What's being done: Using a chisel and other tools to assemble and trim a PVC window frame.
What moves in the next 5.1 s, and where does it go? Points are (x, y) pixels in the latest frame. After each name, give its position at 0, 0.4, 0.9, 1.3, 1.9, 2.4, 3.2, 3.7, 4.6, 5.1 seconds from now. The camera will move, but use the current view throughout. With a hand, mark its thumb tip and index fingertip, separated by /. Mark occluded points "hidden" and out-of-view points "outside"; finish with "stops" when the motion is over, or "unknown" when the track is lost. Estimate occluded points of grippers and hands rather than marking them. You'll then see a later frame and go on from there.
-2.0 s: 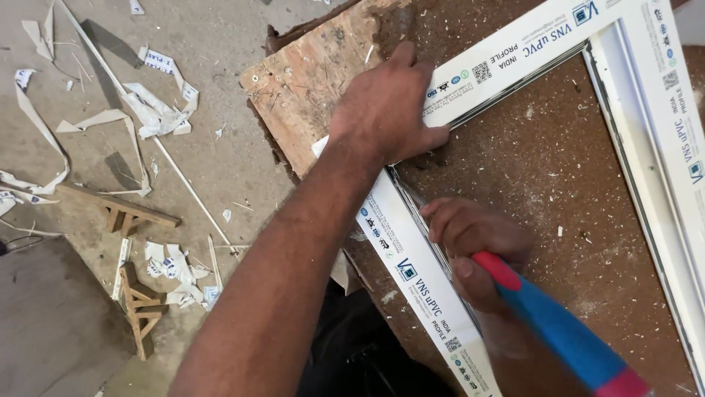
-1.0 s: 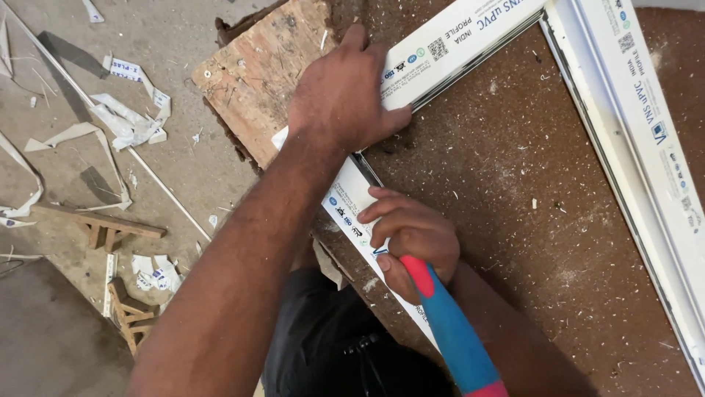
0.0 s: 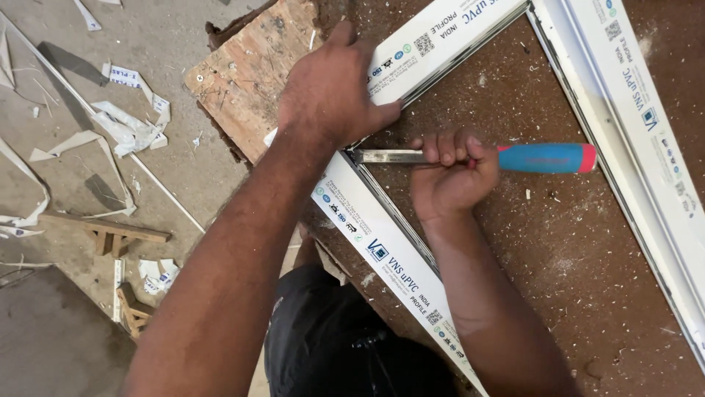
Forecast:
chisel with blue and red handle: (496, 157) (467, 191) (446, 221) (451, 166) (490, 96) (482, 96) (379, 143) (470, 93) (450, 266) (422, 267)
white uPVC window frame: (397, 268) (399, 271) (398, 268) (400, 270) (400, 273) (396, 278) (403, 282) (399, 281) (408, 287) (402, 278)
left hand: (391, 112)/(367, 56) (392, 108)/(370, 44) (391, 108)/(372, 46) (392, 107)/(373, 41) (391, 108)/(368, 54) (387, 113)/(363, 50) (382, 73)/(373, 63) (383, 71)/(373, 59) (395, 84)/(386, 67) (421, 271)/(428, 229)
right hand: (474, 138)/(463, 157) (438, 181)/(431, 189) (405, 212)/(408, 219) (413, 160)/(411, 172) (458, 89)/(452, 109) (452, 81)/(446, 102) (336, 127)/(353, 129) (454, 80)/(445, 92) (428, 267)/(434, 239) (405, 328)/(436, 254)

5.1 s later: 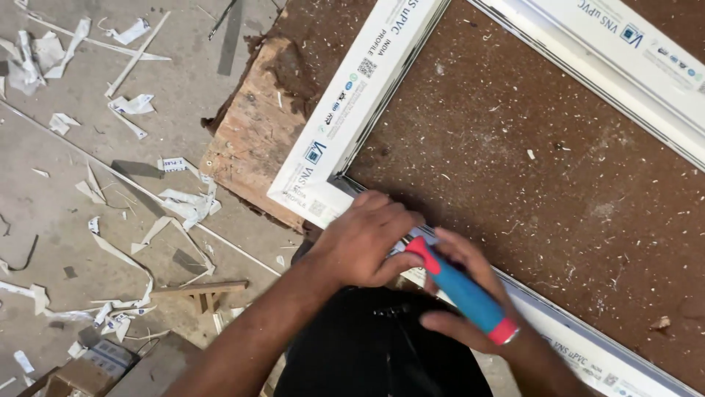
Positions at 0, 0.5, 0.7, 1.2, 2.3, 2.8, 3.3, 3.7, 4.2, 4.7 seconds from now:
chisel with blue and red handle: (425, 256) (448, 262) (447, 267) (469, 253) (467, 240) (455, 239) (459, 210) (469, 164) (330, 139) (469, 205)
white uPVC window frame: (414, 271) (433, 281) (426, 284) (417, 282) (431, 287) (434, 283) (423, 282) (418, 275) (426, 269) (426, 281)
left hand: (418, 261)/(416, 219) (385, 185)/(378, 151) (346, 137)/(331, 95) (347, 129)/(342, 92) (341, 122)/(336, 92) (340, 123)/(332, 93) (341, 119)/(332, 87) (335, 118)/(329, 84) (331, 117)/(322, 84) (341, 113)/(332, 82)
right hand: (426, 318)/(435, 239) (469, 304)/(466, 263) (473, 308)/(464, 266) (502, 285)/(489, 249) (488, 267)/(475, 234) (485, 269)/(472, 230) (494, 233)/(472, 202) (526, 163)/(493, 153) (397, 88)/(370, 78) (510, 228)/(502, 191)

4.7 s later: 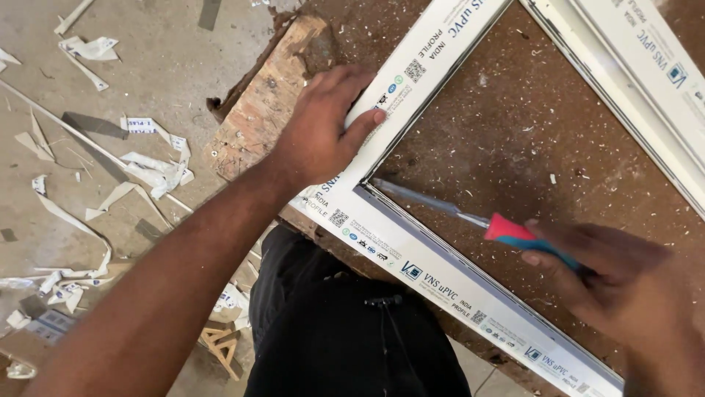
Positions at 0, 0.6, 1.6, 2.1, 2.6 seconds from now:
chisel with blue and red handle: (500, 228) (485, 231) (527, 252) (528, 288) (520, 285)
left hand: (382, 113)/(375, 75) (390, 109)/(385, 77) (404, 157)/(409, 141) (388, 174)/(386, 168) (389, 196)/(390, 191)
right hand: (537, 257)/(537, 220) (509, 259)/(518, 235) (555, 289)/(552, 260) (549, 315)/(560, 296) (535, 312)/(546, 293)

